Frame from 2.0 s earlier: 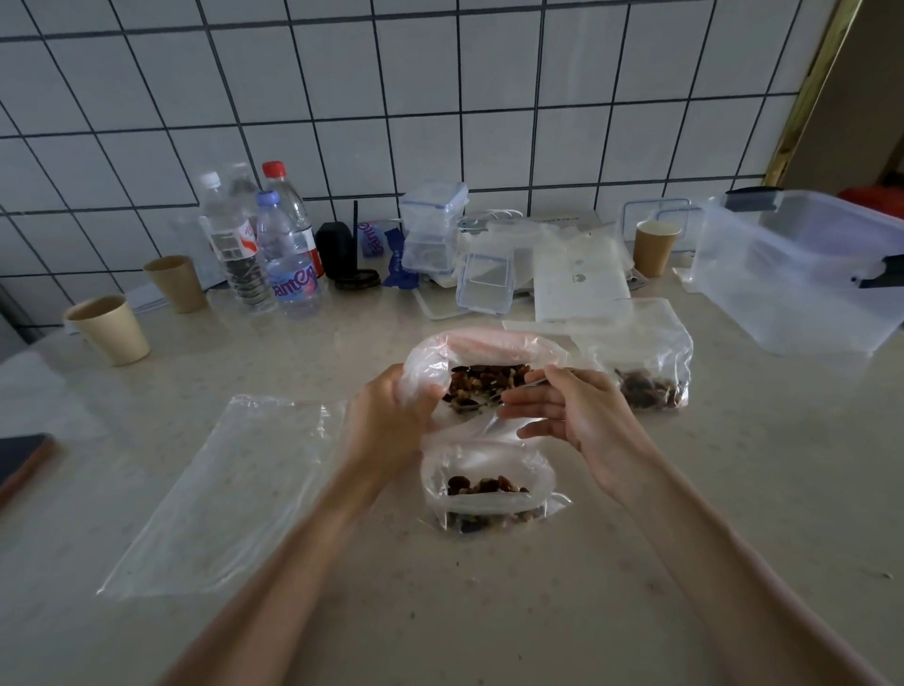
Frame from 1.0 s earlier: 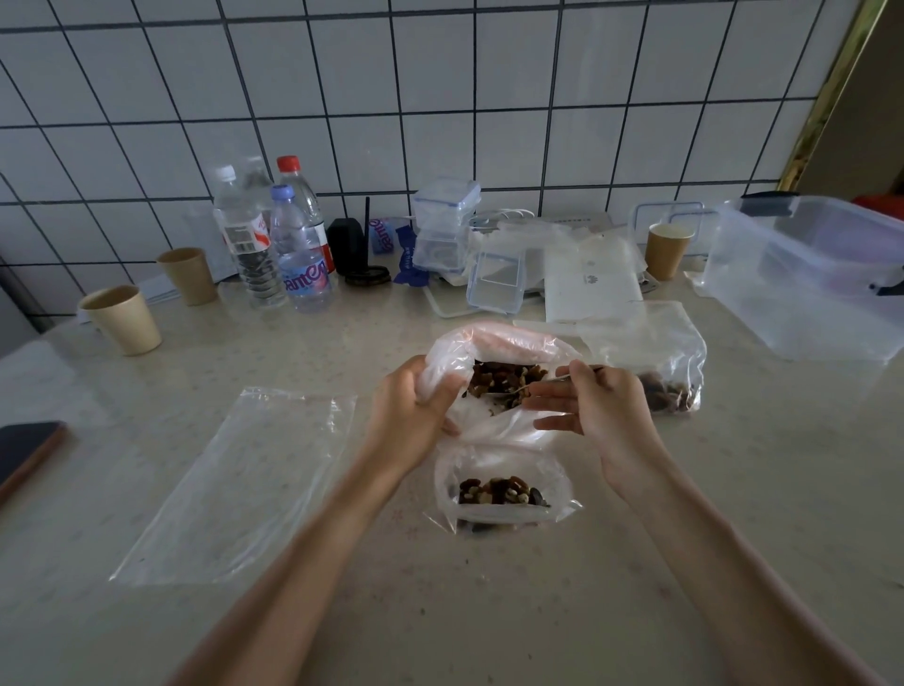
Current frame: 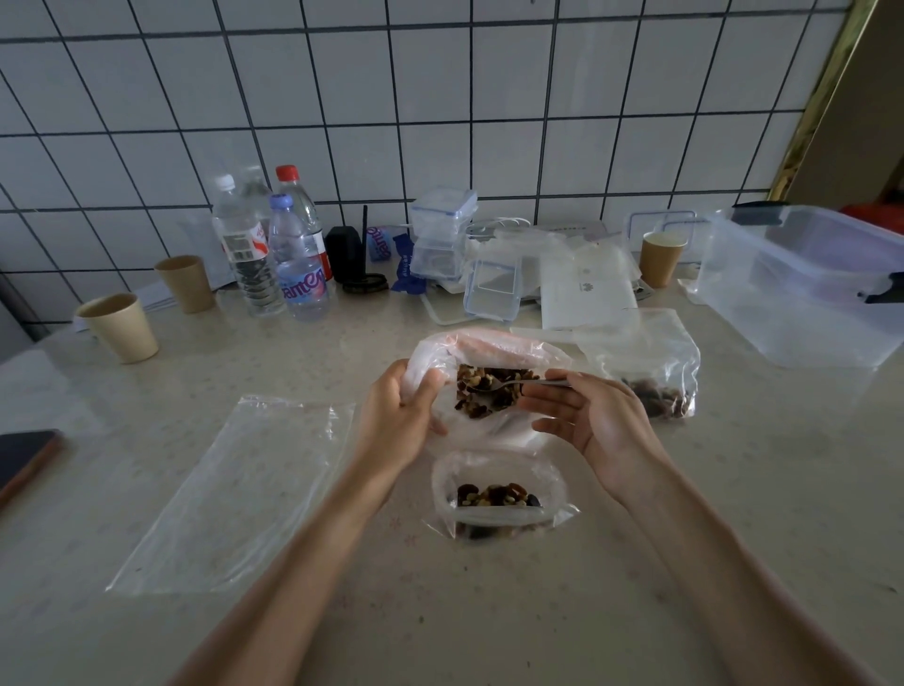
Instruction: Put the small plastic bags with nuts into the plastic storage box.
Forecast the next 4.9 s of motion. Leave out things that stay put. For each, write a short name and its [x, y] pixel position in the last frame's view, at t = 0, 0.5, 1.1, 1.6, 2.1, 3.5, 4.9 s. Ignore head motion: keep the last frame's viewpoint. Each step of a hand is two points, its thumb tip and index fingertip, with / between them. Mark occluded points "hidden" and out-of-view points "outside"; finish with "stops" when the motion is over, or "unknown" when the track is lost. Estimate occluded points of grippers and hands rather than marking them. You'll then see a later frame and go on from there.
metal spoon: [520, 382] [544, 366] [559, 427] [551, 380] [555, 373] [536, 371] [536, 380]
left hand: [437, 364]/[440, 370] [418, 384]/[393, 382] [449, 444]/[451, 473] [469, 369]/[449, 366] [477, 327]/[474, 340] [453, 336]/[451, 327] [426, 425]/[411, 452]
right hand: [569, 378]/[539, 381] [604, 340]/[574, 354] [565, 354]/[563, 403] [604, 332]/[577, 360] [581, 345]/[565, 366] [585, 360]/[556, 368] [590, 333]/[561, 365]

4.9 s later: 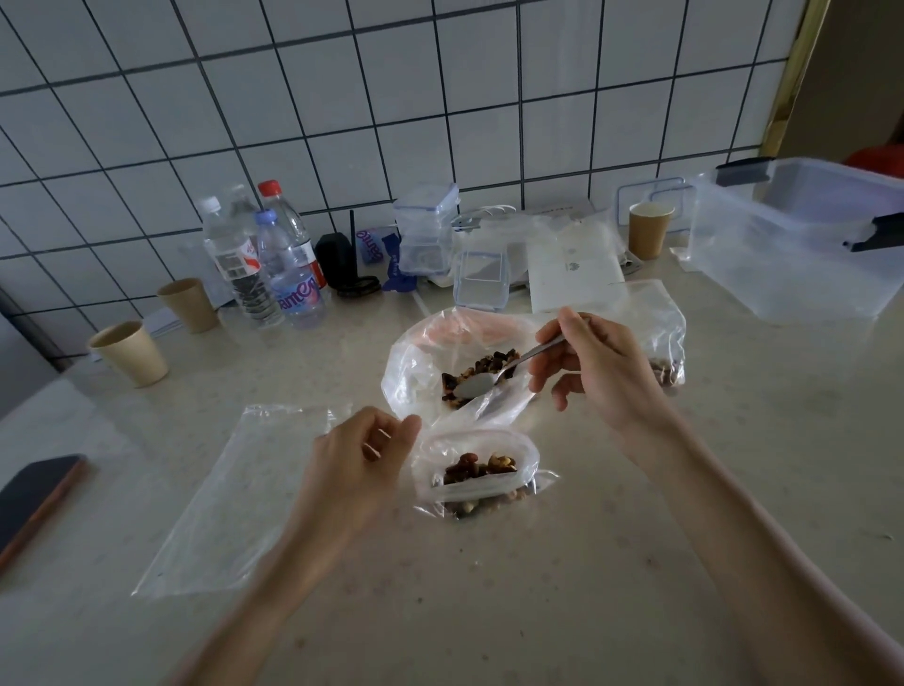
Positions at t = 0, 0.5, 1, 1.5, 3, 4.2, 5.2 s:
metal spoon: [516, 364] [514, 377] [499, 377] [512, 369] [529, 415] [539, 358] [517, 379]
large pinkish plastic bag of nuts: [463, 368] [470, 370] [478, 368] [477, 366] [461, 365] [491, 372] [478, 373]
left hand: [413, 417]/[402, 444] [437, 377]/[421, 380] [448, 370]/[443, 375] [421, 357]/[435, 360] [439, 422]/[441, 434] [501, 342]/[486, 296] [465, 345]/[436, 369]
right hand: [563, 312]/[538, 347] [538, 339]/[531, 367] [522, 362]/[509, 372] [551, 350]/[526, 366] [526, 332]/[534, 384] [566, 314]/[555, 349] [535, 327]/[534, 365]

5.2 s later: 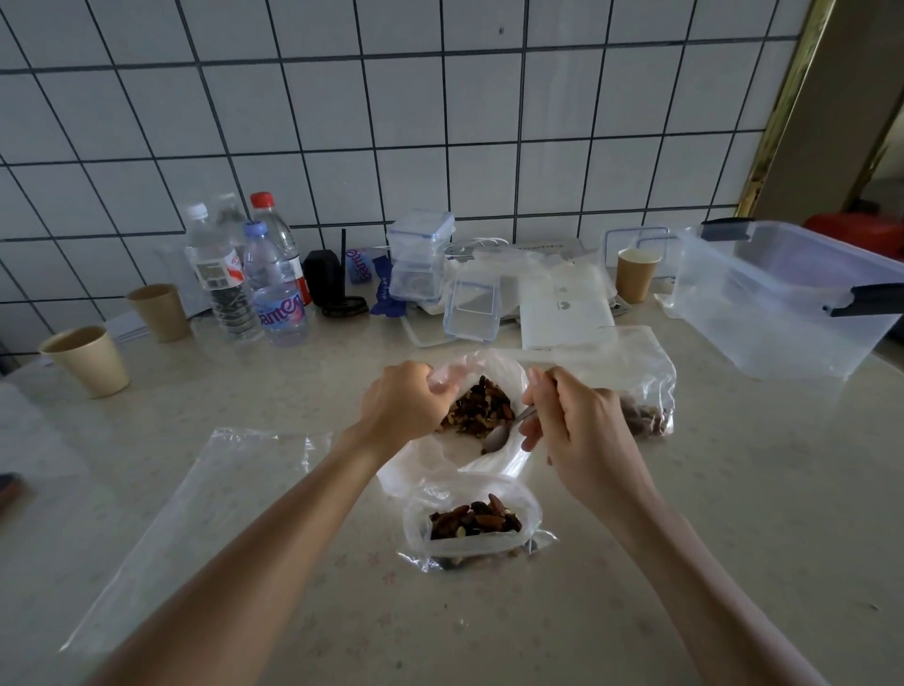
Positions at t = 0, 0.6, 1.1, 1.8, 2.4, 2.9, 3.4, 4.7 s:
metal spoon: [514, 423] [508, 436] [521, 436] [528, 415] [516, 420] [512, 414] [522, 398] [504, 417]
left hand: [456, 379]/[425, 402] [419, 381]/[419, 406] [444, 417]/[406, 406] [455, 475]/[409, 392] [470, 500]/[424, 391] [471, 475]/[415, 393] [436, 450]/[420, 450] [433, 416]/[394, 437]
right hand: [537, 371]/[531, 408] [544, 390]/[536, 418] [548, 386]/[545, 420] [571, 371]/[559, 400] [548, 388]/[537, 407] [555, 393]/[530, 406] [568, 365]/[541, 387] [545, 379]/[527, 406]

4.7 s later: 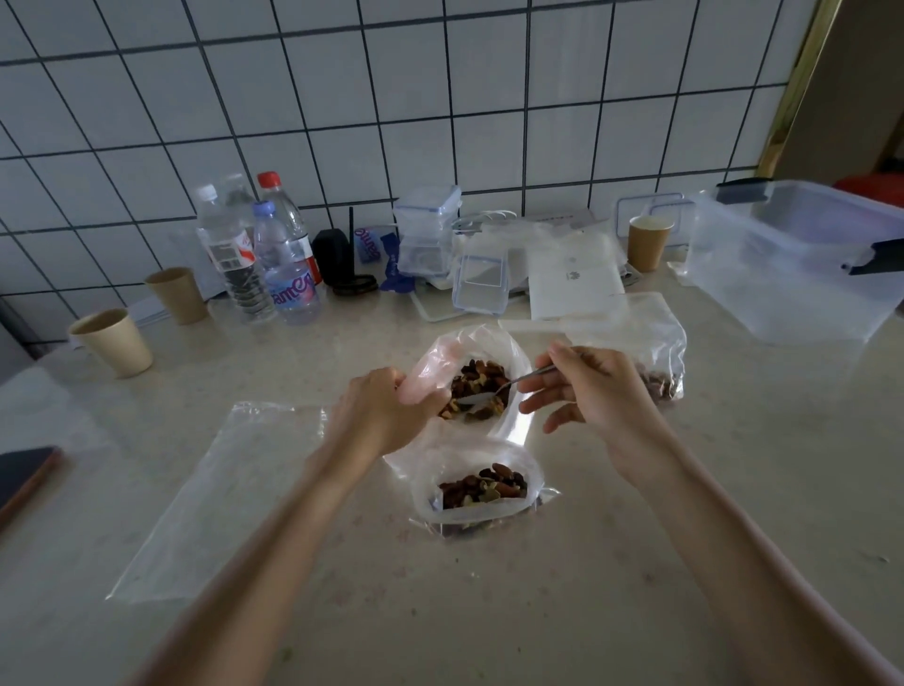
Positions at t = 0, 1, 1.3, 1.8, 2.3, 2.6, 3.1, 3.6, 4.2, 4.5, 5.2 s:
metal spoon: [511, 383] [496, 392] [495, 387] [515, 361] [516, 409] [485, 433] [512, 377] [478, 401] [487, 390] [490, 400] [493, 387]
large pinkish plastic bag of nuts: [470, 388] [465, 381] [461, 377] [449, 385] [449, 385] [449, 385] [449, 385] [454, 378] stops
left hand: [443, 385]/[405, 406] [420, 376]/[421, 371] [418, 372]/[418, 368] [403, 367]/[383, 350] [444, 458]/[434, 468] [433, 445]/[435, 457] [408, 415]/[401, 431] [418, 408]/[401, 400] [409, 407]/[404, 379] [430, 401]/[405, 380] [451, 423]/[415, 397]
right hand: [552, 344]/[534, 373] [526, 379]/[506, 389] [525, 376]/[503, 383] [562, 335]/[532, 352] [547, 334]/[530, 378] [505, 369]/[495, 413] [566, 319]/[539, 355] [507, 365]/[490, 390] [524, 362]/[509, 384] [528, 359]/[513, 387] [535, 358]/[519, 380]

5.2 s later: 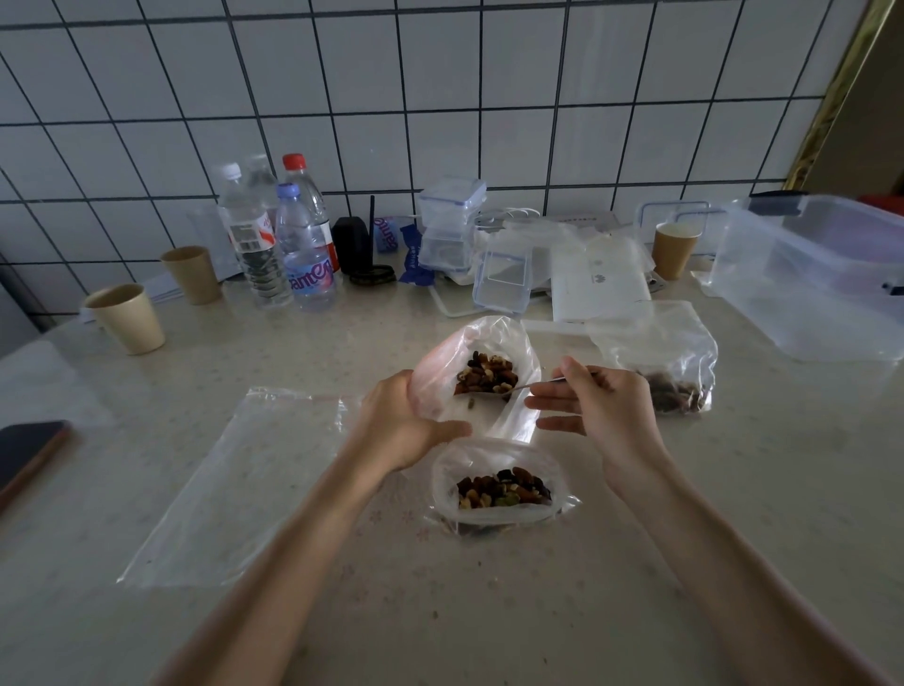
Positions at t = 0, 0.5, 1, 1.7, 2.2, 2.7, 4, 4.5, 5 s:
metal spoon: [518, 388] [491, 399] [501, 394] [512, 383] [517, 390] [520, 376] [657, 470] [526, 452] [592, 538]
large pinkish plastic bag of nuts: [480, 376] [479, 377] [479, 378] [477, 380] [480, 379] [475, 373] [468, 393] stops
left hand: [474, 422]/[437, 393] [421, 398]/[426, 397] [457, 404]/[418, 391] [466, 424]/[423, 398] [452, 424]/[434, 401] [444, 368]/[428, 370] [437, 435]/[443, 461] [438, 437]/[443, 463] [420, 436]/[429, 474]
right hand: [564, 361]/[546, 382] [544, 362]/[526, 389] [567, 358]/[547, 384] [581, 347]/[560, 372] [557, 364]/[540, 380] [569, 360]/[547, 372] [590, 329]/[565, 371] [569, 374]/[549, 395] [571, 432]/[568, 452]

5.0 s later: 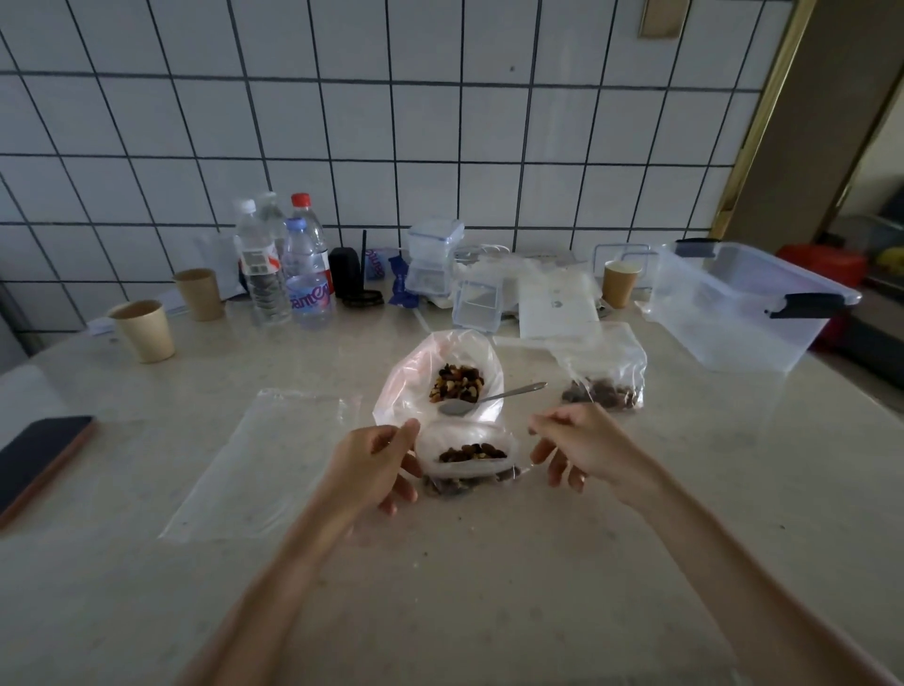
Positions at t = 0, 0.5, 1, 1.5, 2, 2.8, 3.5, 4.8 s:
small clear zip bag of nuts: [469, 458] [472, 454] [474, 446] [475, 436] [473, 440] [477, 428] [479, 448] [476, 449]
left hand: [413, 420]/[419, 452] [453, 445]/[435, 451] [430, 421]/[434, 432] [431, 416]/[448, 423] [438, 408]/[427, 413] [452, 402]/[440, 399] [463, 386]/[467, 409] [476, 403]/[462, 386]
right hand: [531, 419]/[529, 436] [505, 452]/[516, 452] [517, 429]/[511, 438] [514, 430]/[513, 429] [522, 395]/[534, 413] [515, 408]/[540, 417] [527, 393]/[513, 409] [504, 410]/[517, 411]

